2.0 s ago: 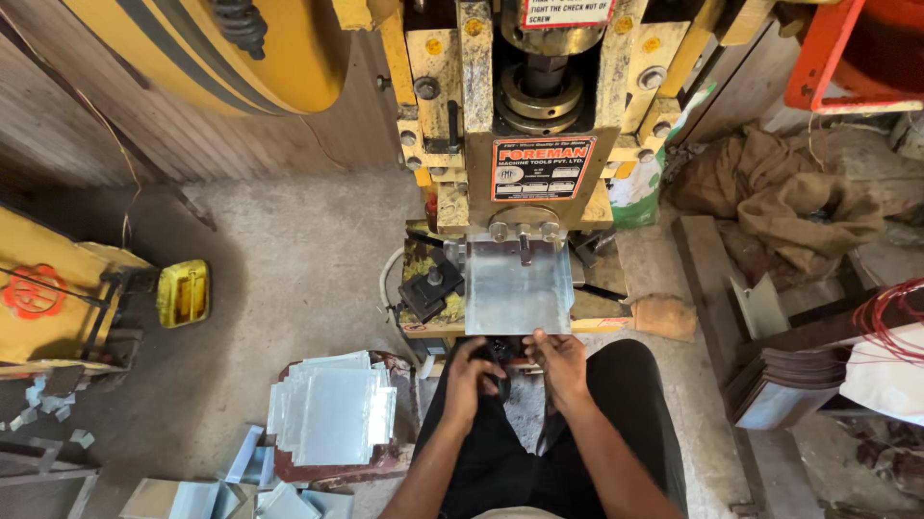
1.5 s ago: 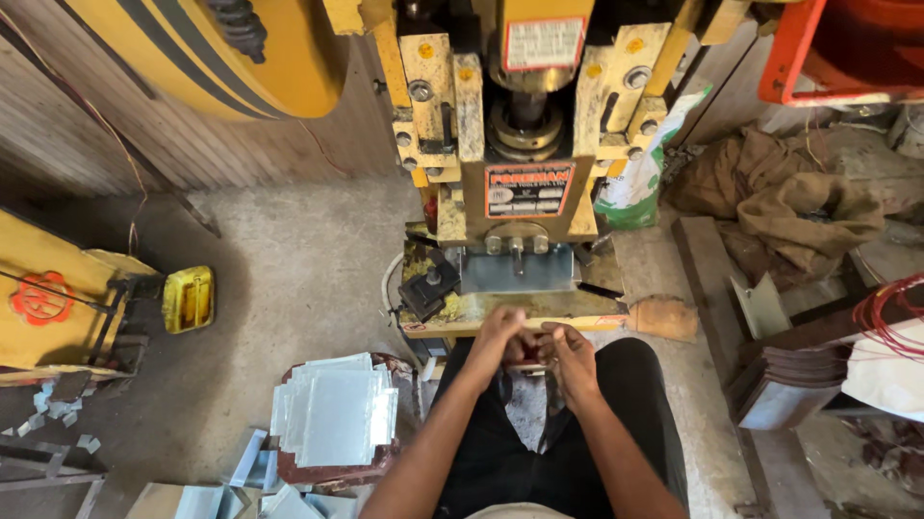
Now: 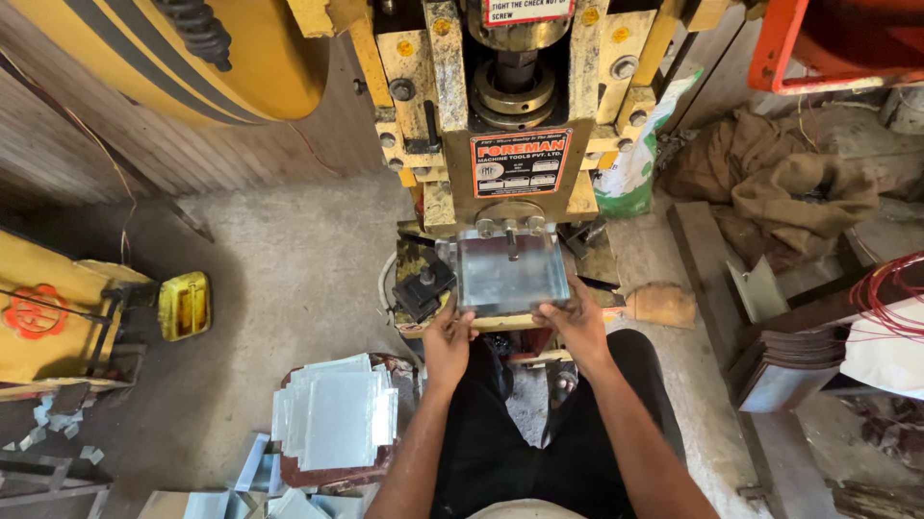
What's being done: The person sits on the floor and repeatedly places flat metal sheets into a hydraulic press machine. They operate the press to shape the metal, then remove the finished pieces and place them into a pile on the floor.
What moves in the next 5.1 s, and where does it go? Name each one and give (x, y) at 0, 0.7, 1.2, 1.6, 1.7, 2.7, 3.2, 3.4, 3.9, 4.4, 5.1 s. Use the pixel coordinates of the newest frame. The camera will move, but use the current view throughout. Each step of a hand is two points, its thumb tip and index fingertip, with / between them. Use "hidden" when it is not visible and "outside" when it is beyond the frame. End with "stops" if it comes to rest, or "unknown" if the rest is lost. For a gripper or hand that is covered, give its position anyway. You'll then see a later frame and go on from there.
notched silver metal sheet: (511, 272) (513, 266) (515, 269) (516, 276) (517, 283) (409, 401) (277, 503) outside outside outside hidden
notched silver metal sheet: (339, 417) (339, 417) (339, 417) (339, 417) (339, 417) (339, 417) (339, 417) (339, 417) (341, 419) (382, 371) (519, 322)
left hand: (471, 315)/(462, 294) (473, 307)/(461, 282) (476, 309)/(457, 282) (483, 308)/(449, 276) (489, 314)/(461, 276) (406, 422)/(404, 417) (310, 508)/(323, 493) (312, 498)/(299, 499) (341, 444)/(341, 447) (357, 432)/(358, 408) (457, 346)/(481, 359)
right hand: (545, 309)/(561, 275) (545, 300)/(563, 263) (546, 303)/(565, 265) (544, 297)/(575, 256) (553, 286)/(563, 262) (453, 392)/(463, 366) (392, 459)/(385, 448) (411, 445)/(404, 439) (460, 410)/(451, 407) (501, 354)/(481, 366) (573, 348)/(563, 332)

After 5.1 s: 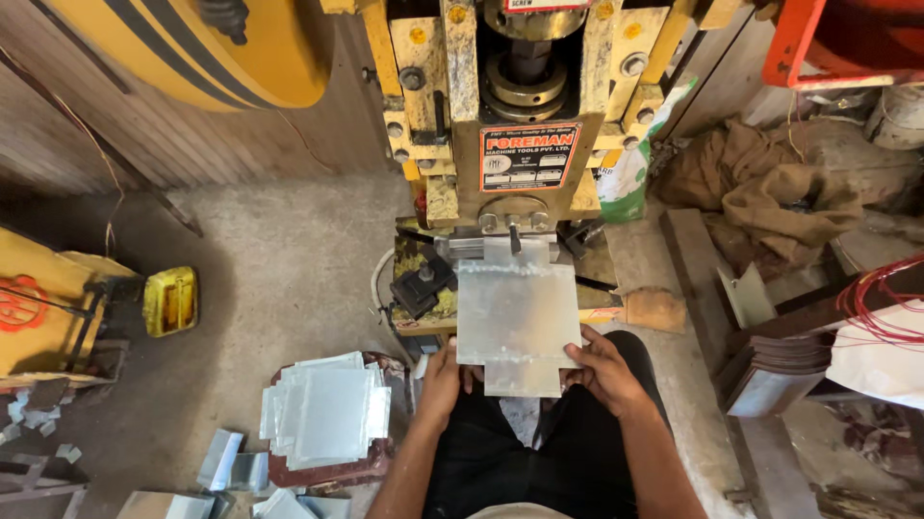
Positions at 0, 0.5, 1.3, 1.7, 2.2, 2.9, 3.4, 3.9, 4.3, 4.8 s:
notched silver metal sheet: (517, 317) (515, 292) (515, 286) (542, 288) (518, 296) (517, 289) (519, 279) (520, 285) (510, 283) (510, 281)
left hand: (453, 340)/(477, 353) (460, 318)/(474, 323) (429, 300)/(473, 301) (479, 322)/(499, 296) (471, 328)/(478, 323) (452, 312)/(467, 325) (441, 309)/(482, 314) (486, 319)/(482, 307) (469, 316)/(472, 307) (498, 369)/(514, 369)
right hand: (570, 345)/(559, 328) (574, 314)/(573, 291) (578, 276)/(567, 280) (527, 414)/(503, 410) (588, 337)/(580, 321) (599, 310)/(574, 307) (591, 268)/(563, 291) (540, 335)/(527, 328) (521, 326)/(502, 337) (519, 324)/(514, 328)

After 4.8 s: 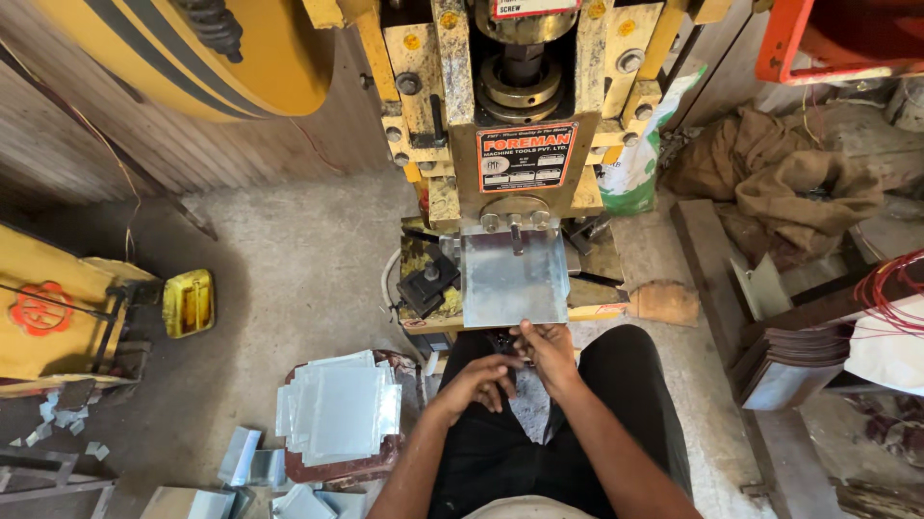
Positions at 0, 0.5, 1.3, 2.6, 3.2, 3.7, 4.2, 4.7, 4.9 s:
notched silver metal sheet: (514, 280) (520, 277) (509, 277) (492, 285) (322, 443) (199, 512) (164, 485) stops
notched silver metal sheet: (342, 409) (342, 409) (342, 409) (342, 409) (342, 409) (342, 409) (337, 415) (315, 388) (296, 358)
left hand: (503, 368)/(519, 367) (523, 281)/(532, 310) (494, 320)/(468, 286) (474, 315)/(465, 287) (401, 402)/(414, 407) (315, 483)/(331, 473) (351, 442)/(349, 448) (311, 416)/(320, 428) (296, 405)/(304, 410)
right hand: (524, 323)/(519, 326) (565, 328)/(544, 334) (536, 317)/(572, 275) (569, 312)/(577, 284) (469, 387)/(471, 348) (432, 432)/(423, 421) (468, 408)/(460, 404) (483, 399)/(474, 397) (486, 400)/(476, 398)

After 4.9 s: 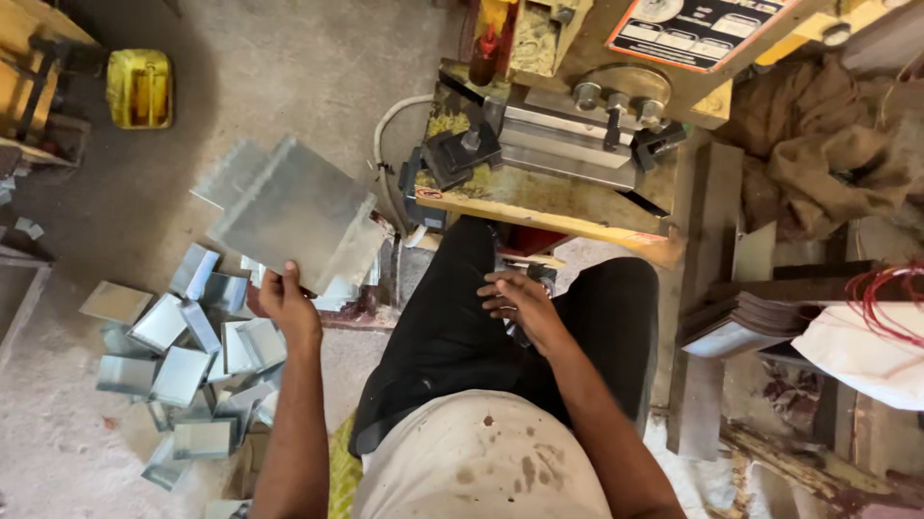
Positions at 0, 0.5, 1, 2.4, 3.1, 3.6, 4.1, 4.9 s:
notched silver metal sheet: (293, 213) (385, 209) (483, 191) (562, 176) (579, 172) (547, 174) (546, 180) (558, 152)
left hand: (294, 265)/(301, 271) (344, 251)/(345, 232) (467, 189)/(472, 181) (475, 187)/(499, 193) (510, 224)/(557, 210) (494, 208)/(492, 192) (489, 216)/(494, 202) (456, 192)/(491, 198)
right hand: (503, 283)/(490, 280) (509, 244)/(497, 245) (568, 213)/(557, 210) (664, 192)/(610, 193) (568, 284)/(554, 263) (626, 228)/(628, 209) (623, 234)/(603, 223) (638, 209)/(594, 213)

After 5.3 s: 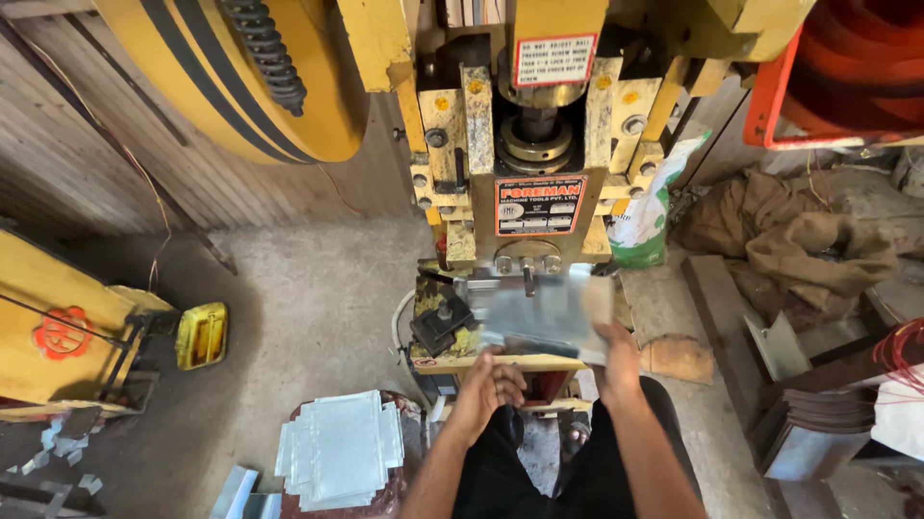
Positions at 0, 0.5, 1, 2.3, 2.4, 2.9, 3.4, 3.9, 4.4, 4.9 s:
notched silver metal sheet: (543, 316) (525, 324) (527, 324) (531, 311) (527, 314) (539, 393) (525, 314) (529, 309) (529, 309) (531, 318)
left hand: (484, 354)/(513, 358) (484, 359)/(489, 350) (481, 353)/(489, 343) (533, 353)/(540, 360) (535, 329)/(541, 346) (480, 370)/(500, 376) (488, 348)/(486, 335) (486, 346)/(476, 320) (487, 346)/(466, 327) (505, 361)/(473, 321)
right hand: (597, 324)/(593, 314) (536, 370)/(524, 365) (544, 365)/(529, 369) (555, 365)/(551, 371) (564, 365)/(555, 374) (606, 355)/(574, 334) (548, 352)/(577, 319) (557, 345)/(581, 311) (558, 347)/(582, 318) (550, 347)/(581, 310)

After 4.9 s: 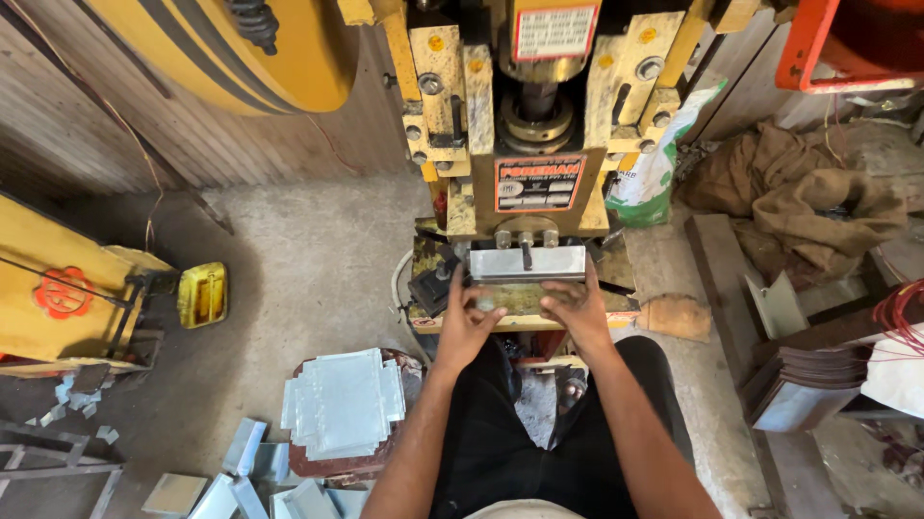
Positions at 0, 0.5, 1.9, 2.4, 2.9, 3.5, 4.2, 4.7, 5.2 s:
notched silver metal sheet: (527, 271) (527, 276) (240, 499) stops
notched silver metal sheet: (345, 404) (345, 404) (345, 404) (343, 395) (348, 395) (347, 395) (344, 392) (325, 393) (449, 341)
left hand: (500, 314)/(468, 276) (488, 333)/(463, 290) (311, 466)/(326, 461) (366, 412)/(364, 426) (357, 421)/(352, 437) (392, 416)/(380, 386) (363, 425)/(346, 422) (324, 407)/(328, 418) (399, 356)/(403, 353)
right hand: (546, 300)/(578, 262) (566, 312)/(577, 276) (444, 405)/(437, 403) (464, 391)/(457, 391) (468, 391)/(460, 391) (479, 391)/(471, 392) (480, 388)/(474, 390) (478, 389)/(470, 391) (534, 372)/(519, 355)

